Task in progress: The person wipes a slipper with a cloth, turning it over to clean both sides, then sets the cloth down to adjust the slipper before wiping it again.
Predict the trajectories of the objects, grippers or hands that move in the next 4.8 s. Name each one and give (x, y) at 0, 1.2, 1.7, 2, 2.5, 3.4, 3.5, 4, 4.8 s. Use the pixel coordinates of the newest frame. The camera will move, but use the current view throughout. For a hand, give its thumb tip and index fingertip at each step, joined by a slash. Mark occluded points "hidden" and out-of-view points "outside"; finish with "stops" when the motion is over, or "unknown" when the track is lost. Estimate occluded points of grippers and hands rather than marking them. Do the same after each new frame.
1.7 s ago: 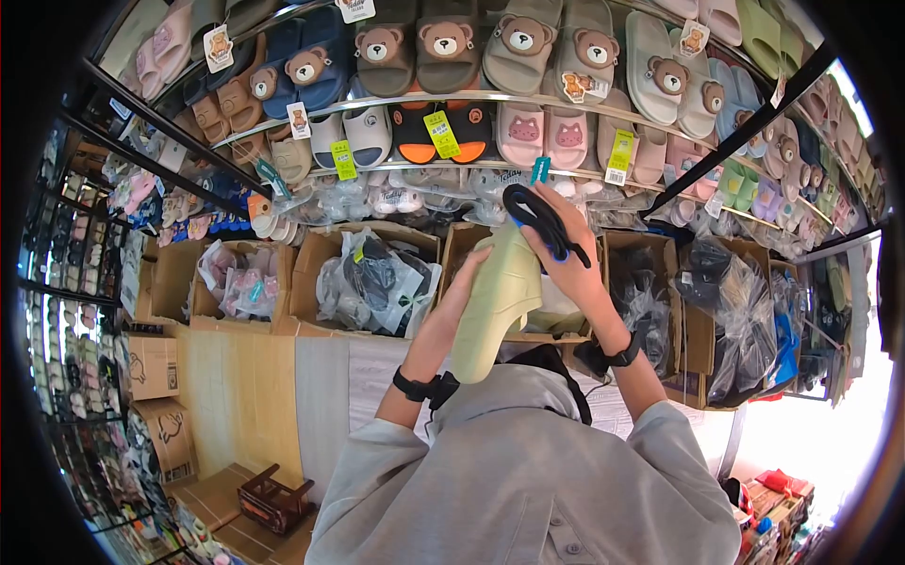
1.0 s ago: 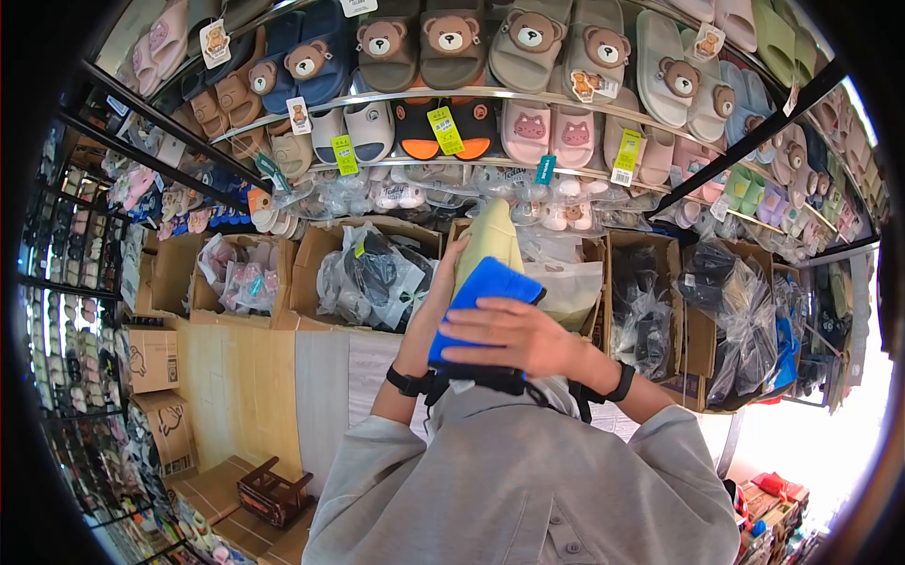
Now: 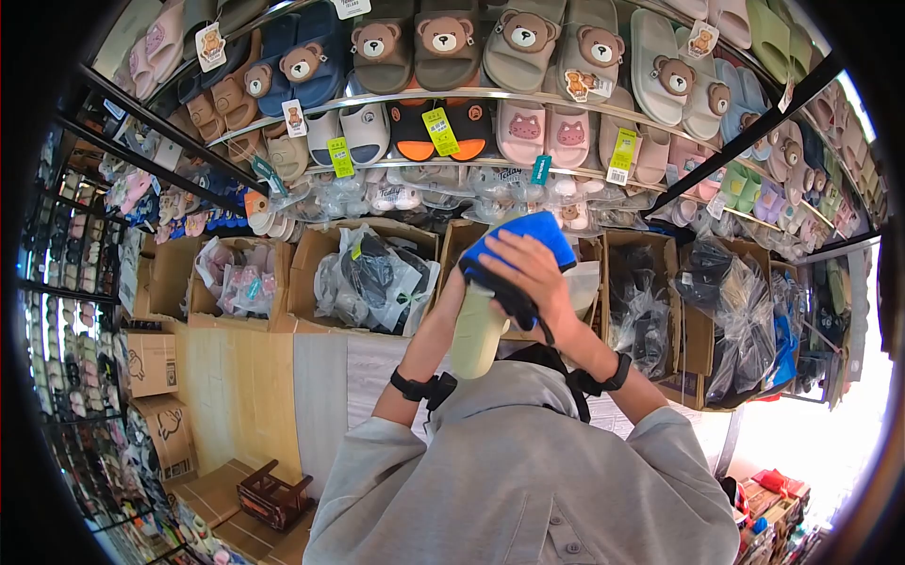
pair of light green slippers with yellow tag: (478, 322) (462, 270) (489, 267) (497, 253) (504, 280) (509, 283) (529, 291) (567, 286) (600, 299)
blue cloth with black trim: (518, 261) (532, 282) (538, 270) (534, 279) (546, 261) (563, 285) (583, 278) (625, 303) (665, 286)
left hand: (469, 275)/(487, 263) (421, 239)/(484, 231) (466, 238)/(496, 236) (473, 245)/(495, 242) (489, 260)/(507, 244) (493, 254)/(527, 257) (517, 263)/(544, 270) (545, 261)/(566, 263) (572, 266)/(594, 265)
right hand: (495, 301)/(484, 256) (536, 307)/(518, 280) (528, 301)/(514, 260) (522, 313)/(502, 279) (534, 270)/(543, 230) (549, 313)/(552, 272) (568, 297)/(573, 256) (627, 332)/(612, 303) (661, 306)/(656, 270)

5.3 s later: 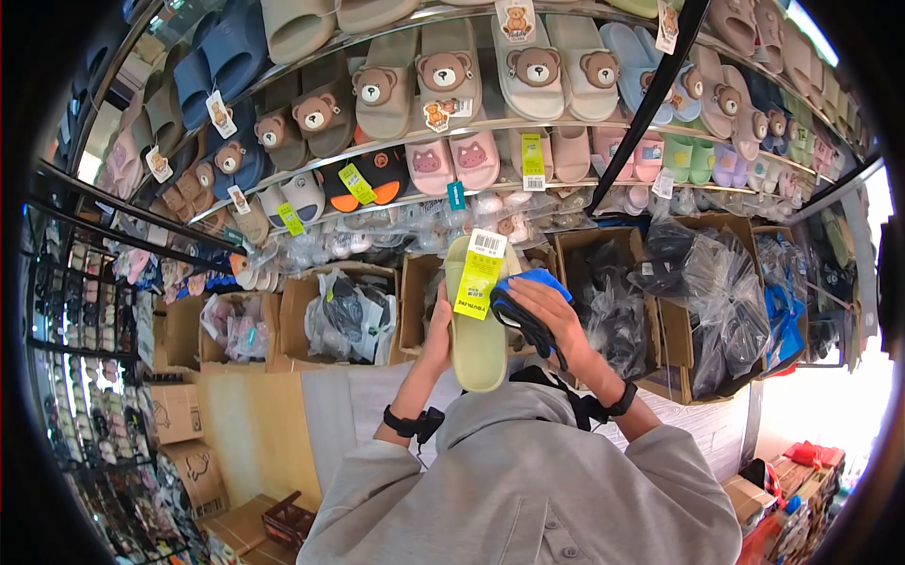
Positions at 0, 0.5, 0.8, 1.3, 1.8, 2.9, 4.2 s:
pair of light green slippers with yellow tag: (478, 308) (448, 309) (432, 312) (434, 315) (437, 316) (426, 300) (443, 316)
blue cloth with black trim: (529, 305) (489, 284) (488, 293) (511, 313) (509, 327) (499, 338) (568, 354)
left hand: (438, 296)/(462, 279) (408, 293)/(445, 288) (400, 318)/(422, 269) (430, 341)/(420, 271) (432, 336)/(423, 270) (374, 280)/(412, 268) (441, 315)/(430, 308)
right hand: (529, 327)/(510, 290) (497, 300)/(473, 268) (485, 299)/(483, 266) (520, 283)/(508, 280) (516, 314)/(492, 280) (496, 328)/(489, 316) (586, 335)/(573, 337)

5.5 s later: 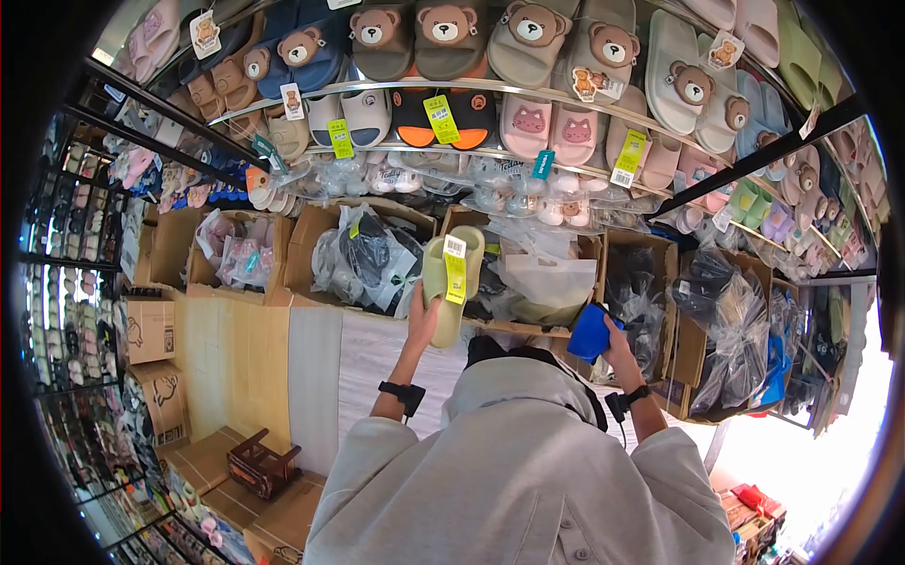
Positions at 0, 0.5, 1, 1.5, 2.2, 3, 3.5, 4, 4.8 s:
pair of light green slippers with yellow tag: (451, 280) (499, 266) (545, 259) (600, 286) (612, 300) (596, 301) (591, 307) (594, 305) (578, 288)
blue cloth with black trim: (591, 332) (573, 307) (618, 313) (660, 316) (678, 334) (663, 332) (659, 336) (649, 344) (626, 321)
left hand: (438, 297)/(432, 279) (461, 260)/(472, 241) (519, 252)/(523, 225) (555, 277)/(596, 241) (545, 280)/(599, 246) (543, 287)/(592, 254) (548, 296)/(597, 266) (542, 298)/(592, 263) (556, 295)/(569, 249)
right hand: (605, 314)/(594, 316) (575, 301)/(572, 273) (623, 306)/(609, 266) (695, 299)/(661, 283) (708, 328)/(667, 313) (695, 314)/(644, 287) (684, 322)/(642, 293) (665, 338)/(631, 311) (662, 296)/(635, 282)

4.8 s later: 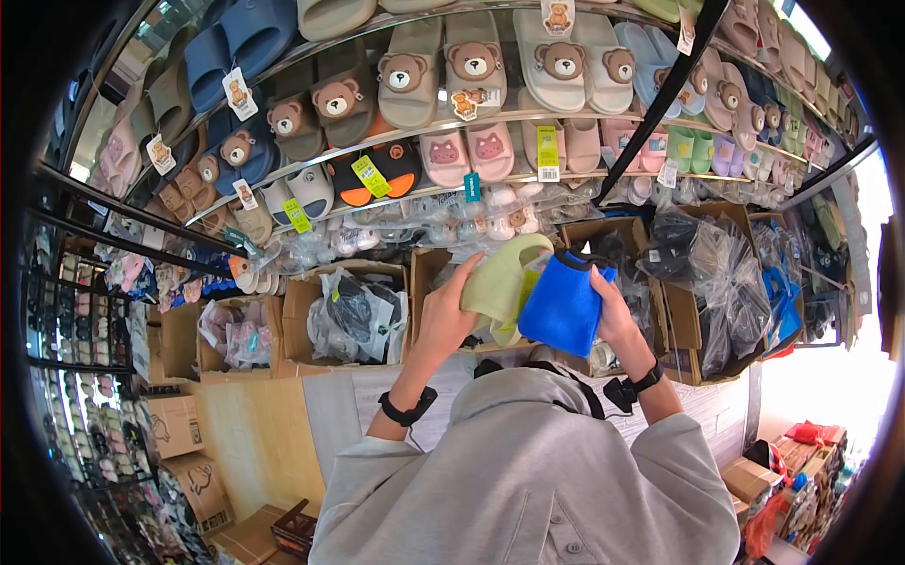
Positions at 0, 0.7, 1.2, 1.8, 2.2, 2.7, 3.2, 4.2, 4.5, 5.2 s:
pair of light green slippers with yellow tag: (502, 285) (490, 271) (496, 271) (501, 266) (506, 267) (508, 282) (506, 289) (541, 298) (566, 286) (554, 285)
blue cloth with black trim: (564, 302) (548, 328) (548, 322) (544, 336) (553, 332) (556, 322) (559, 315) (625, 334) (635, 356) (656, 357)
left hand: (484, 298)/(479, 253) (475, 282)/(462, 249) (487, 290)/(469, 253) (521, 300)/(464, 246) (523, 299)/(469, 245) (520, 308)/(478, 243) (507, 294)/(483, 249) (543, 296)/(511, 276) (562, 284)/(530, 265) (534, 291)/(507, 279)
right hand: (591, 267)/(564, 263) (566, 302)/(545, 292) (553, 311)/(538, 268) (550, 327)/(531, 287) (562, 318)/(535, 281) (566, 297)/(552, 286) (571, 281)/(557, 277) (653, 316)/(631, 314) (661, 337)/(641, 337) (681, 341)/(664, 340)

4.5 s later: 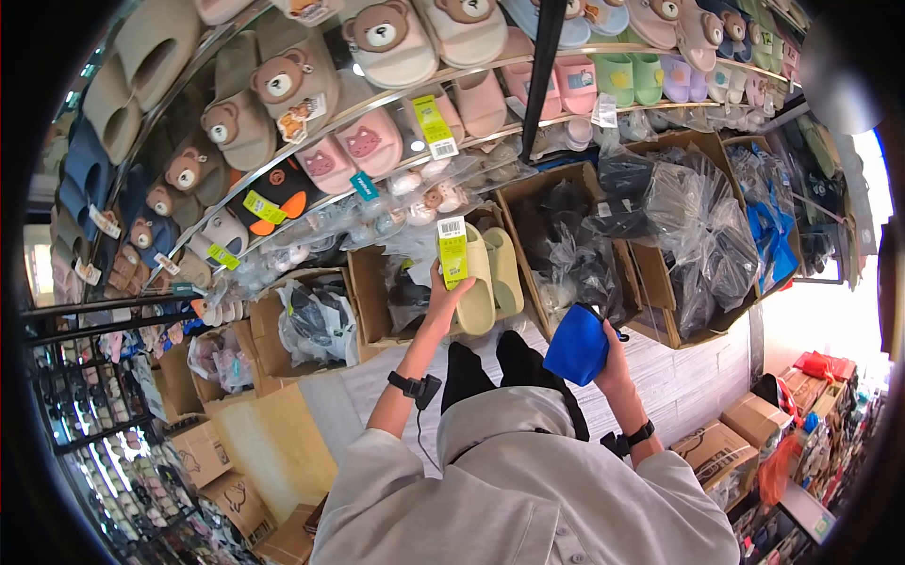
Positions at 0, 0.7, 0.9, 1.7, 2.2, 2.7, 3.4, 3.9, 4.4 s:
pair of light green slippers with yellow tag: (482, 277) (493, 256) stops
blue cloth with black trim: (577, 345) (606, 341) (588, 330) (410, 278) (384, 309) (386, 316) (394, 314) (402, 294) (399, 287)
left hand: (473, 278)/(442, 257) (470, 272)/(441, 262) (465, 278)/(447, 274) (421, 315)/(392, 295) (378, 348)/(369, 333) (399, 354)/(387, 340) (418, 375)/(390, 332) (416, 348)/(398, 298) (393, 339)/(394, 306)
right hand: (607, 321)/(585, 320) (636, 320)/(617, 319) (617, 304)/(595, 306) (440, 273)/(422, 266) (393, 320)/(388, 285) (408, 306)/(392, 295) (437, 271)/(410, 268) (449, 256)/(424, 254) (433, 270)/(414, 262)

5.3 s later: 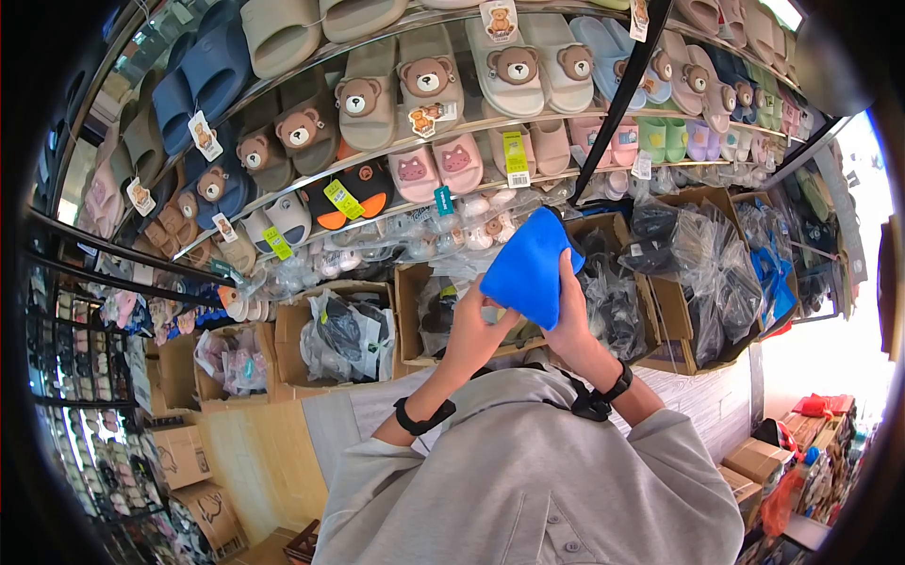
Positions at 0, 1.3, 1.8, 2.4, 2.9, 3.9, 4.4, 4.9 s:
blue cloth with black trim: (533, 268) (487, 280) (504, 271) (503, 288) (505, 291) (492, 293) (497, 314) (490, 315)
left hand: (520, 308)/(509, 286) (482, 302)/(498, 278) (460, 311)/(479, 282) (390, 285)/(472, 263) (469, 297)/(478, 276) (453, 298)/(450, 263) (446, 308)/(460, 302) (435, 282)/(461, 282)
right hand: (569, 252)/(535, 253) (516, 323)/(516, 266) (565, 271)/(540, 269) (581, 247)/(544, 245) (566, 245)/(535, 249) (542, 277)/(526, 268) (535, 277)/(511, 277) (517, 296)/(510, 271)

